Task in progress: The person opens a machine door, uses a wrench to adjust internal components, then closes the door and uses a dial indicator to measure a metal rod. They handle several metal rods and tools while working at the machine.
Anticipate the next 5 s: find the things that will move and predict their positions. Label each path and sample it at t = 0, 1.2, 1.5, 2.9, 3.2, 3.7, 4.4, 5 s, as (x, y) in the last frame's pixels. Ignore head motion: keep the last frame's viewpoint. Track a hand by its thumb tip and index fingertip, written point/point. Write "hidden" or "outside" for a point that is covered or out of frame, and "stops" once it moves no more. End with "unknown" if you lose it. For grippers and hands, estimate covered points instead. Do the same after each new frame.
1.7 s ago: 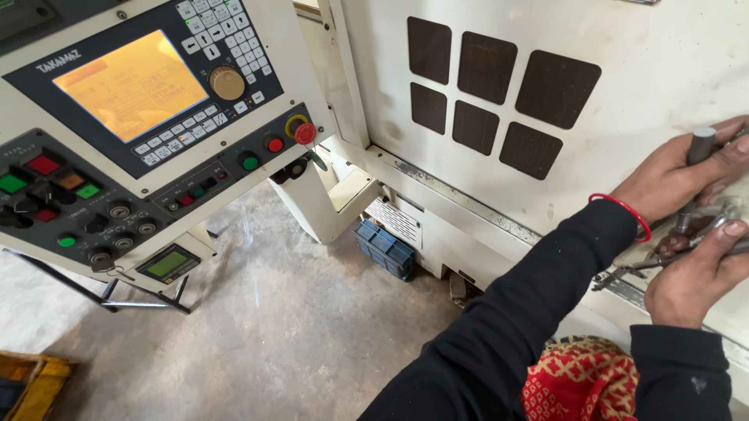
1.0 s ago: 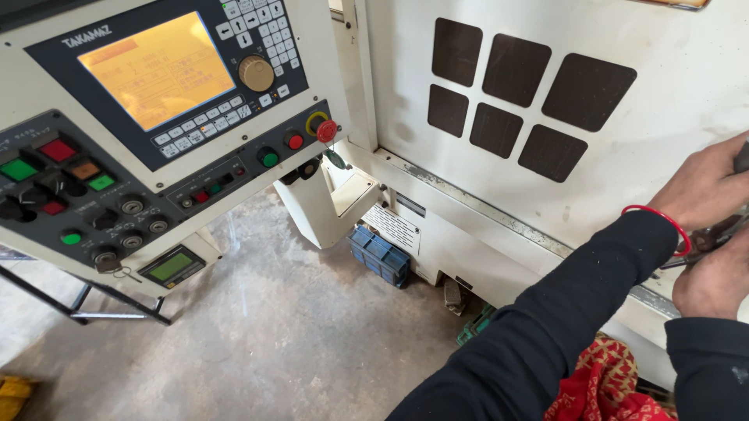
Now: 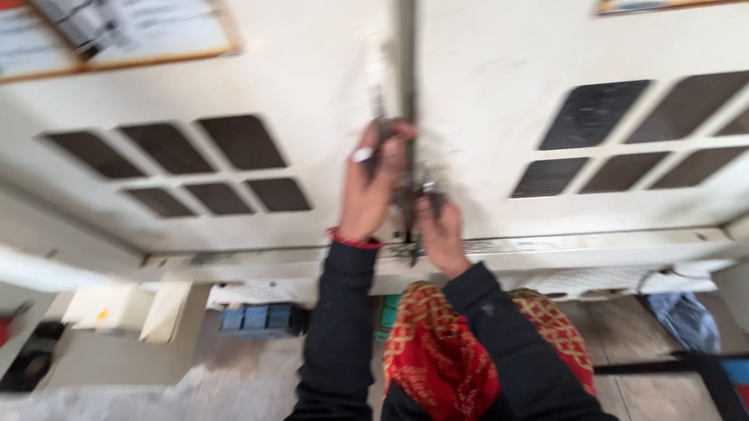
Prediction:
stepped metal rod: (370, 160) (380, 187) (384, 192) (380, 197) (383, 197) (377, 196) (372, 193) (369, 195)
steel rod: (432, 196) (411, 224) (407, 227) (403, 228) stops
left hand: (396, 141)/(408, 138) (400, 154)/(376, 162) (404, 161)/(380, 163) (385, 160)/(372, 194) (389, 158)/(373, 190) (384, 156)/(371, 178) (387, 159)/(365, 150) (385, 159)/(360, 147)
right hand: (421, 200)/(417, 206) (394, 230)/(391, 218) (391, 233)/(391, 221) (388, 234)/(389, 216) (387, 235)/(387, 218) (388, 235)/(387, 216) (386, 234)/(389, 225) (386, 235)/(388, 224)

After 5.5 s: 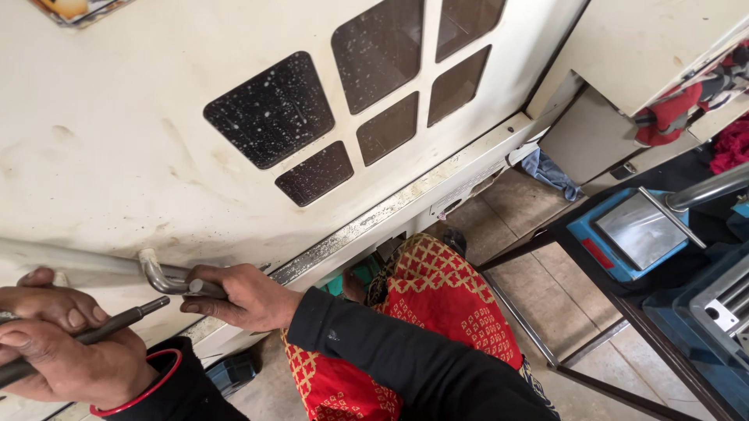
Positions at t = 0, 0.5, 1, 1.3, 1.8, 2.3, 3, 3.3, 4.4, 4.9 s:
left hand: (15, 324)/(65, 326) (20, 323)/(69, 330) (22, 321)/(67, 326) (20, 323)/(61, 313) (15, 328)/(55, 305) (18, 332)/(67, 332) (16, 338)/(72, 335) (13, 333)/(56, 317) (16, 326)/(53, 327) (16, 329)/(16, 297)

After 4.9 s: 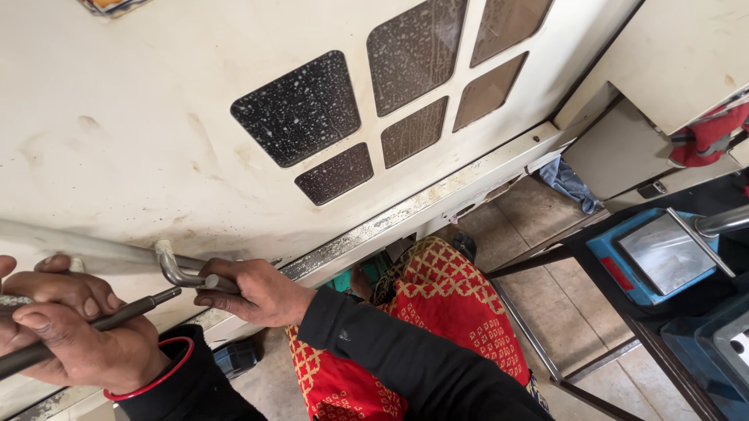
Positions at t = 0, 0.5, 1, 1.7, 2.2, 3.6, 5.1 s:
stepped metal rod: (84, 331) (82, 333) (83, 345) (92, 350) (91, 350) (110, 334) (98, 340)
steel rod: (222, 284) (224, 283) (227, 282) (226, 282) (227, 282) (240, 271) (244, 267)
left hand: (30, 311)/(32, 276) (26, 311)/(33, 279) outside/(31, 276) outside/(26, 272) outside/(28, 272) (1, 385)/(36, 254) (3, 393)/(48, 250)
right hand: (201, 308)/(200, 285) (204, 307)/(204, 286) (208, 303)/(206, 282) (207, 303)/(205, 284) (207, 305)/(203, 284) (215, 288)/(218, 277) (218, 285)/(224, 272)

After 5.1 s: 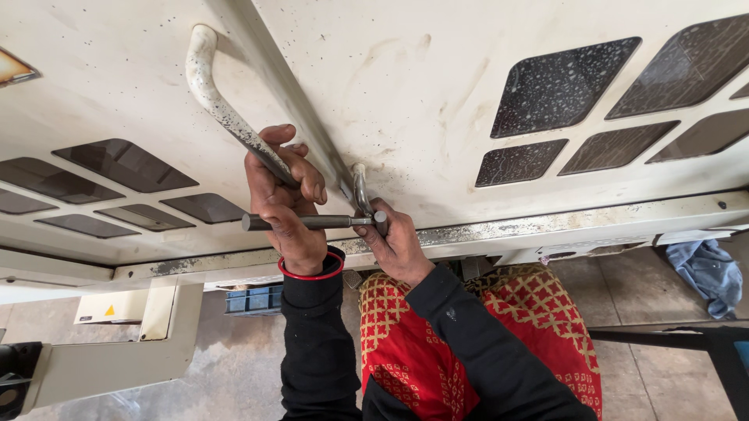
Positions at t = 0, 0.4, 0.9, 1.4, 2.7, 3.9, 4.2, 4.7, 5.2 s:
cream sliding machine door with white handle: (146, 140) (146, 140) (146, 140) (144, 138) (115, 145) stops
stepped metal rod: (307, 222) (306, 222) (308, 220) (302, 221) (284, 227) (287, 224) (287, 224) (286, 227) (297, 217)
left hand: (262, 227)/(292, 139) (258, 228)/(289, 137) (266, 223)/(289, 135) (257, 221)/(292, 136) (212, 233)/(263, 143) (208, 245)/(261, 145) (210, 245)/(257, 142) (201, 250)/(256, 142) (247, 221)/(252, 138)

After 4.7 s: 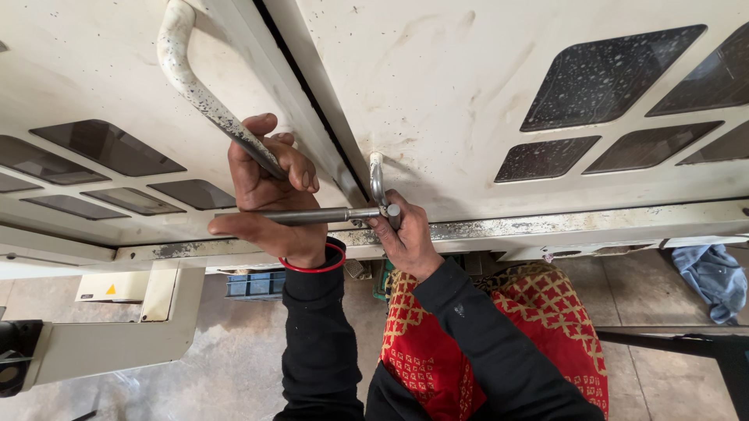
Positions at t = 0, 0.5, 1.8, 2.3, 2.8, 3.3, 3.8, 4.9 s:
stepped metal rod: (297, 216) (310, 207) (303, 201) (303, 208) (303, 204) (304, 209) stops
left hand: (210, 237)/(269, 126) (260, 209)/(265, 122) (235, 207)/(274, 123) (219, 222)/(277, 125) (239, 206)/(271, 120) (230, 219)/(270, 122) (219, 216)/(273, 124) (230, 211)/(273, 123)

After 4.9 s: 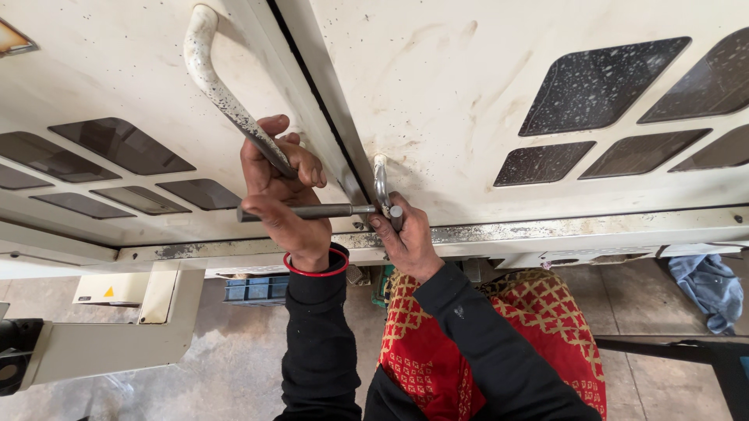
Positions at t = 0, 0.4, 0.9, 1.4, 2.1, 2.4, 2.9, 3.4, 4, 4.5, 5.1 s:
cream sliding machine door with white handle: (136, 119) (135, 121) (134, 121) (134, 121) (48, 137) outside outside outside stops
cream sliding machine door with steel handle: (591, 84) (593, 85) (591, 85) (593, 83) (660, 81) (722, 140) hidden hidden hidden hidden hidden
stepped metal rod: (307, 212) (313, 214) (310, 215) (314, 208) (223, 198) (138, 208) (28, 239) (200, 112) (235, 143) (242, 225) (245, 227)
steel rod: (397, 216) (397, 217) (396, 216) (397, 216) (469, 216) (644, 219) (480, 242) (363, 258) (356, 240) (320, 174) (215, 34)
shiny machined metal rod: hidden hidden hidden hidden hidden (169, 76) (169, 76) (169, 76) (274, 134) (244, 209) (238, 206)
left hand: (240, 211)/(282, 127) (242, 220)/(277, 123) (234, 218)/(283, 126) (260, 214)/(280, 125) (209, 164)/(229, 157) (72, 176)/(106, 170) outside (206, 109)/(202, 94) (265, 136)/(275, 126) (256, 217)/(248, 200) (253, 219)/(246, 199)
right hand: (372, 216)/(376, 209) (372, 217)/(375, 209) (372, 217)/(376, 215) (371, 217)/(375, 214) (450, 215)/(445, 219) (640, 199)/(632, 203) (644, 194)/(637, 203) (357, 232)/(365, 233) (357, 240)/(352, 224) (315, 181)/(320, 161) (230, 27)/(248, 19)

